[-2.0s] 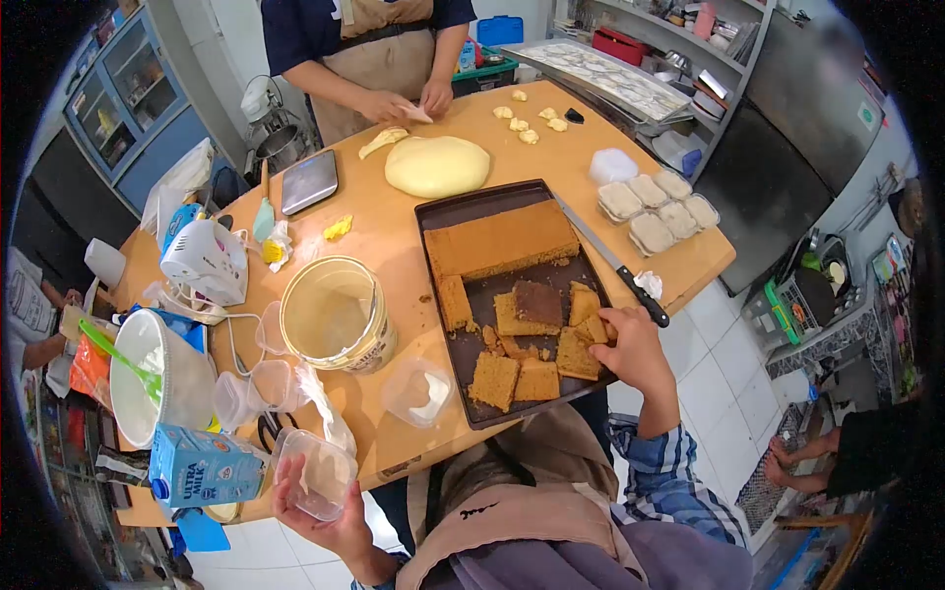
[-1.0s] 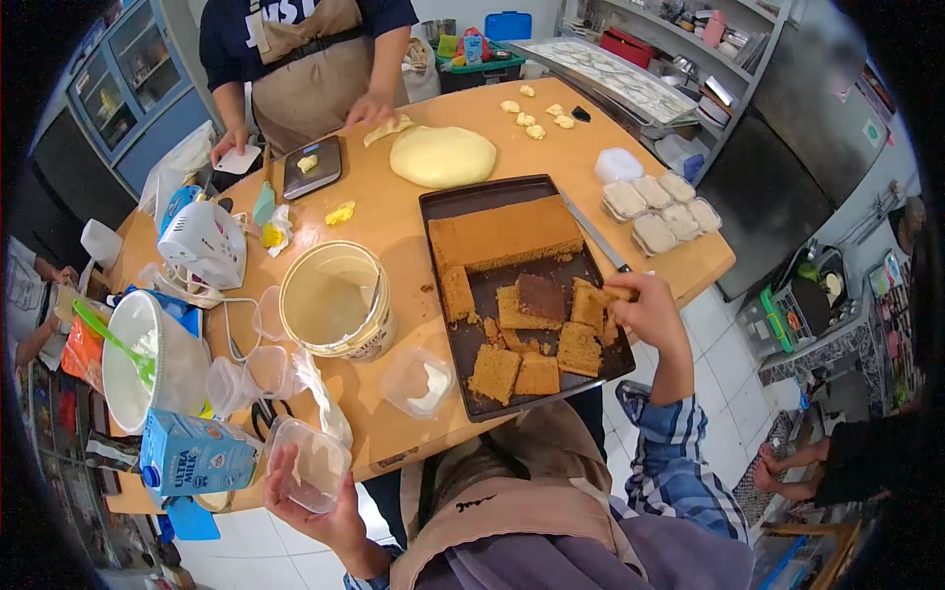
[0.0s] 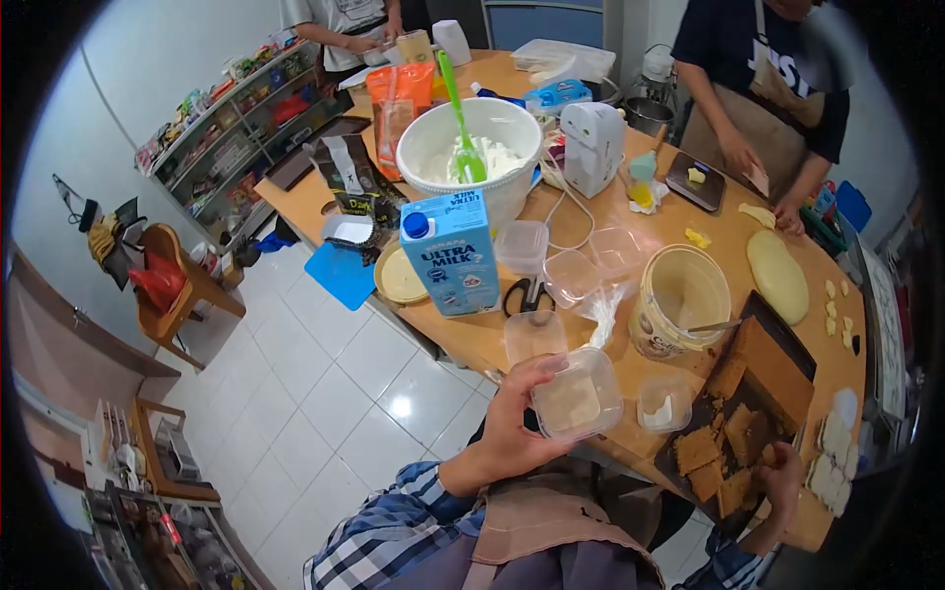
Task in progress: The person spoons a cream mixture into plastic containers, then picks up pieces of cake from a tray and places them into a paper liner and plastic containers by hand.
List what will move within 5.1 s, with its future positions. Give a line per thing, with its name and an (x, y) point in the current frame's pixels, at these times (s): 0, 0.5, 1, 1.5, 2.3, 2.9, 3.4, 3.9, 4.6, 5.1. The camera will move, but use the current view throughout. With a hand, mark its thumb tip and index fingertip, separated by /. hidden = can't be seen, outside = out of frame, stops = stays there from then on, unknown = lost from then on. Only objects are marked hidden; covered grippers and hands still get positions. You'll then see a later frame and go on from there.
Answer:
clear plastic container with cream layer: (574, 395) (612, 436) (607, 436) (609, 410) (609, 396) stops
stack of brown patterned paper liners: (349, 230) (349, 230) (349, 230) (349, 230) (349, 230) (353, 231) (352, 231) (319, 216) (480, 429) (479, 433)
left hand: (581, 435)/(556, 372) (604, 474)/(605, 409) (598, 469)/(604, 405) (584, 439)/(587, 396) (342, 251)/(327, 251) (341, 234)/(330, 242) (337, 248)/(338, 239) (322, 246)/(316, 241) (485, 439)/(482, 434) (487, 447)/(478, 438)
right hand: (760, 472)/(775, 449) (737, 480)/(747, 465) (634, 438)/(630, 434) (628, 431)/(638, 418) (720, 483)/(746, 469) (732, 487)/(749, 478) (722, 482)/(734, 473) (693, 474)/(705, 464) (483, 454)/(493, 421) (495, 464)/(499, 429)

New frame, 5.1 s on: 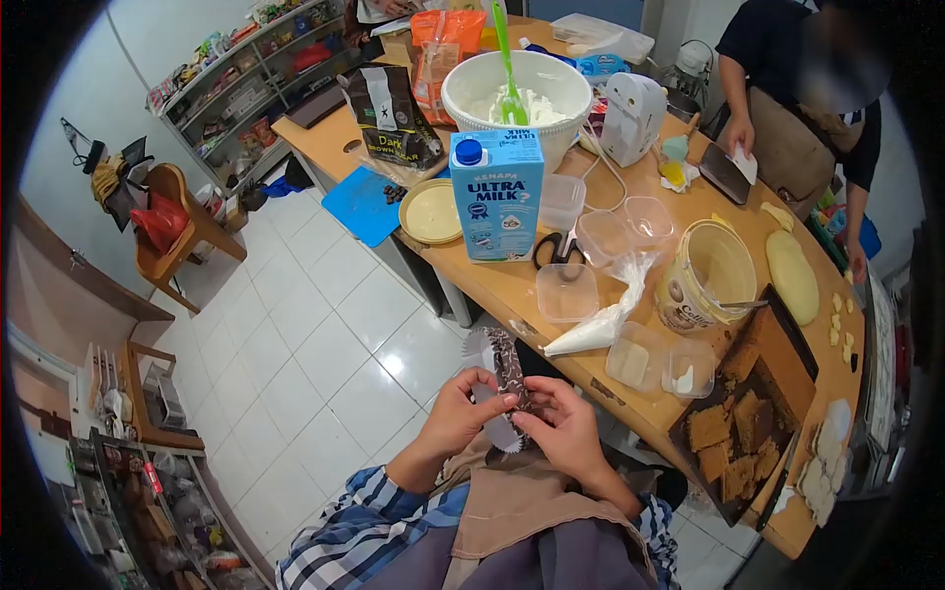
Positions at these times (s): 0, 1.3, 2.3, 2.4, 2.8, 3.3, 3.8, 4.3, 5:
stack of brown patterned paper liners: (502, 383) (501, 386) (509, 385) (509, 385) (510, 386) (500, 371) (456, 395) (351, 191) (415, 202)
single white oval paper liner: hidden hidden hidden hidden hidden hidden (501, 388) (521, 401) (677, 420)
left hand: (510, 400)/(500, 390) (513, 407)/(498, 396) (522, 407)/(506, 390) (521, 408)/(507, 391) (518, 408)/(503, 392) (516, 403)/(502, 389) (442, 411)/(439, 407) (361, 183)/(348, 186) (596, 422)/(614, 377)
right hand: (517, 418)/(524, 381) (521, 418)/(528, 381) (529, 415)/(540, 376) (529, 415)/(539, 377) (536, 413)/(545, 376) (522, 408)/(529, 370) (522, 398)/(528, 360) (548, 409)/(552, 382) (688, 440)/(703, 423)

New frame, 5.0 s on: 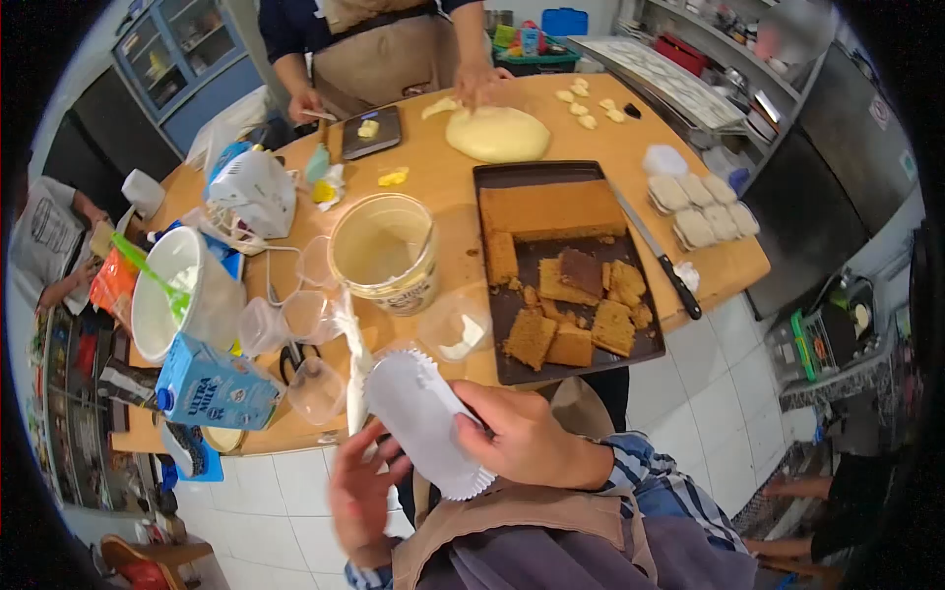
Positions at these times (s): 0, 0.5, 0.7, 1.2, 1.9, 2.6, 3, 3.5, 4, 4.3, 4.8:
single white oval paper liner: (427, 423) (470, 414) (470, 404) (528, 386) (528, 383) (538, 385) (546, 381) (541, 355) (533, 365) (529, 370) (527, 372)
broken golden cake slice: (626, 282) (626, 282) (626, 282) (620, 278) (629, 282) (629, 279) (635, 273) (567, 351) (548, 372) (543, 379) (542, 380)
left hand: (349, 505)/(367, 434) (421, 413)/(471, 379) (429, 400)/(475, 372) (510, 371)/(538, 365) (508, 366)/(537, 365) (520, 368)/(547, 366) (526, 361)/(556, 360) (509, 350)/(552, 332) (473, 347)/(539, 333) (467, 354)/(538, 343) (467, 355)/(536, 342)
right hand: (463, 419)/(455, 397) (648, 300)/(657, 272) (636, 292)/(633, 257) (625, 289)/(611, 270) (642, 292)/(624, 274) (641, 278)/(631, 257) (646, 278)/(634, 256) (576, 361)/(578, 330) (622, 308)/(624, 287) (638, 278)/(615, 254) (625, 282)/(618, 261)

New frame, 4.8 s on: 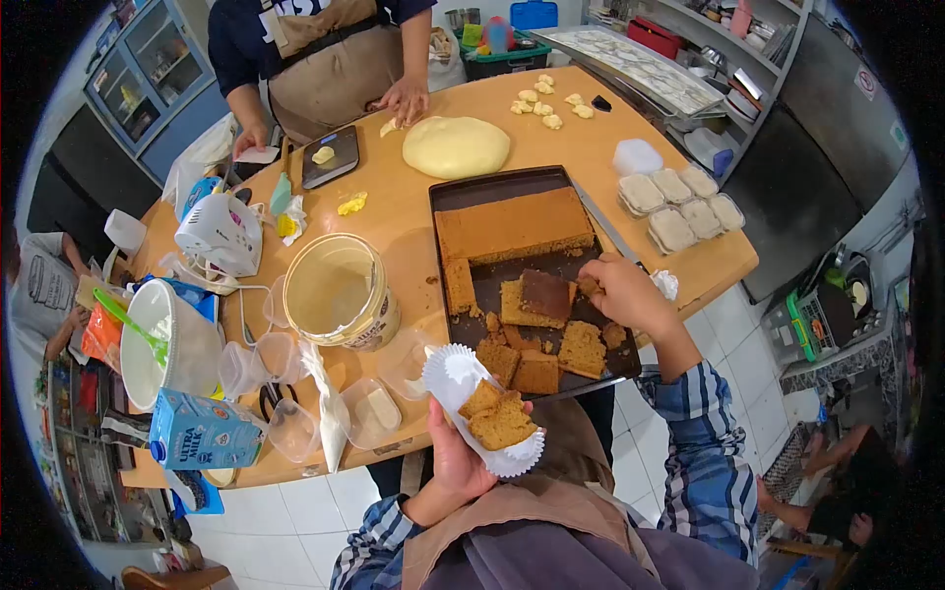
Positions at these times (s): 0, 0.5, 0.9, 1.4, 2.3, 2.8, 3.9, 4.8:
single white oval paper liner: (484, 410) (477, 413) (480, 415) (497, 406) (499, 412) (483, 419) (462, 432) (462, 432)
broken golden cake slice: (499, 419) (492, 421) (493, 422) (512, 414) (514, 424) (498, 429) (483, 443) (484, 444)
small golden cake scraps: (588, 286) (584, 301) (585, 306) (584, 301) (479, 383) (463, 392) (438, 407) (440, 403)
small rounded brown cake lump: (613, 335) (613, 335) (613, 335) (613, 335) (612, 336) (613, 331) (456, 432) (457, 432)
square crumbly golden cake slice: (582, 350) (582, 350) (582, 350) (582, 350) (582, 350) (582, 350) (580, 351) (583, 309)
left hand: (422, 397)/(492, 379) (413, 401)/(485, 380) (414, 402)/(488, 382) (438, 389)/(509, 375) (459, 396)/(512, 388) (443, 405)/(493, 391) (419, 420)/(468, 401) (416, 418)/(467, 401)
right hand: (594, 300)/(585, 278) (593, 312)/(596, 296) (597, 301)/(583, 296) (593, 308)/(581, 291) (626, 346)/(609, 325) (625, 338)/(618, 323) (586, 356)/(591, 324) (547, 388)/(549, 350)

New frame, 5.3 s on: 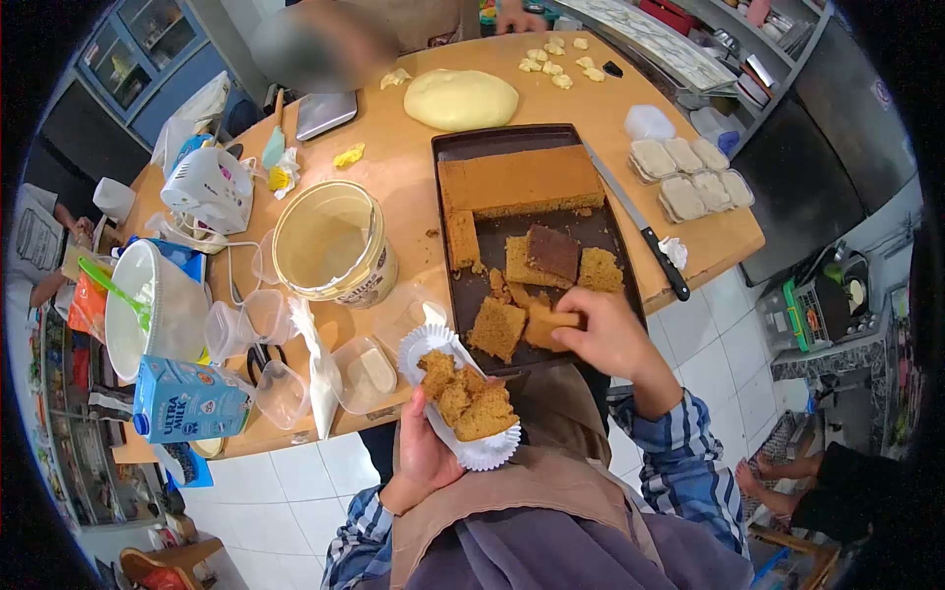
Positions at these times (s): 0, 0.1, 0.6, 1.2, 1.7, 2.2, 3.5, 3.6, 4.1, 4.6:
single white oval paper liner: (459, 398) (458, 398) (457, 399) (473, 393) (489, 388) (476, 391) (453, 395) (450, 395) (423, 402) (424, 399)
broken golden cake slice: (483, 412) (482, 411) (480, 412) (495, 406) (503, 415) (498, 413) hidden hidden hidden hidden
smooth-topped golden cake slice: (554, 323) (579, 310) (595, 301) (595, 301) (595, 301) (595, 301) (488, 407) (486, 417) (452, 422) (451, 420)
golden cake slice with dark streak: (543, 338) (543, 338) (539, 328) (575, 299) (485, 364) (468, 370) (440, 368) (439, 373) (407, 377) (407, 375)
left hand: (411, 384)/(466, 362) (407, 383)/(463, 363) (409, 388)/(462, 364) (432, 380)/(479, 360) (453, 376)/(497, 351) (434, 380)/(484, 351) (425, 393)/(456, 354) (420, 392)/(452, 354) (380, 399)/(419, 363) (383, 398)/(421, 359)
right hand: (556, 337)/(563, 315) (585, 323)/(590, 302) (541, 349)/(538, 306) (570, 318)/(573, 285) (489, 390)/(496, 347) (604, 314)/(604, 290) (500, 428)/(507, 399) (498, 427)/(505, 399) (504, 344)/(522, 309) (516, 340)/(525, 311)

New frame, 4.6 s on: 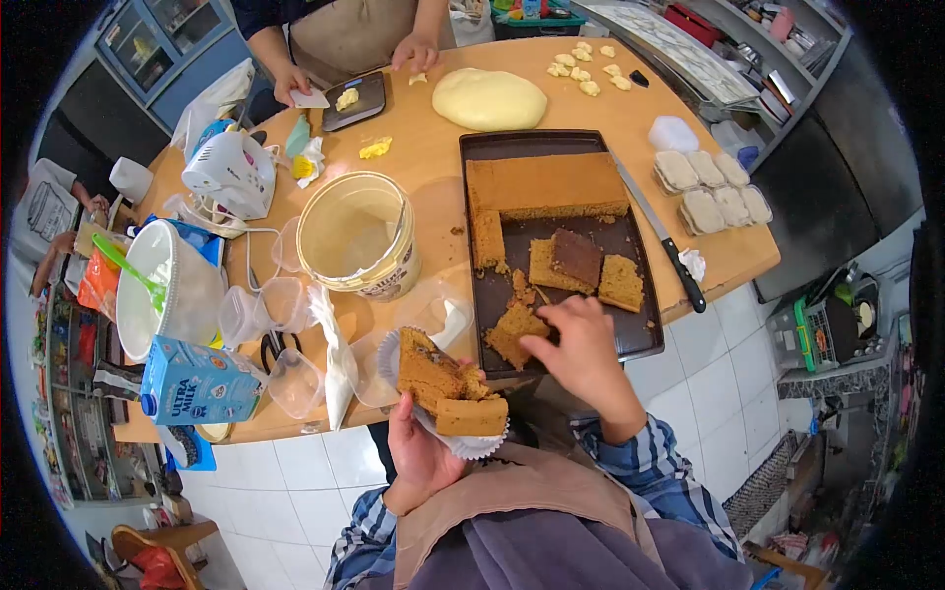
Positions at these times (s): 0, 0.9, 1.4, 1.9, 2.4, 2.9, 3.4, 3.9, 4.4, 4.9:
single white oval paper liner: (443, 395) (424, 394) (431, 395) (428, 397) (420, 399) (428, 402) (439, 399) (440, 398) (437, 403) (446, 403)
smooth-topped golden cake slice: (471, 417) (452, 417) (460, 417) (456, 421) (447, 423) (458, 426) (467, 425) (469, 424) (469, 430) (477, 430)
golden cake slice with dark streak: (428, 370) (411, 369) (419, 369) (414, 371) (406, 373) (416, 374) (427, 372) (429, 369) (426, 374) (436, 374)
bunch of cake crumbs: (521, 285) (519, 284) (518, 285) (524, 296) hidden hidden hidden (570, 312) (556, 321) (573, 325)
left hand: (402, 392)/(442, 356) (383, 394)/(424, 355) (390, 392)/(435, 356) (388, 396)/(427, 357) (380, 397)/(420, 361) (389, 397)/(428, 362) (400, 395)/(441, 360) (401, 392)/(444, 358) (396, 399)/(443, 365) (406, 398)/(449, 363)
right hand: (537, 342)/(547, 313) (539, 315)/(537, 298) (541, 316)/(528, 298) (537, 315)/(529, 307) (537, 300)/(520, 293) (537, 311)/(525, 305) (562, 319)/(547, 309) (593, 327)/(583, 306) (562, 332)/(553, 315) (586, 342)/(580, 310)

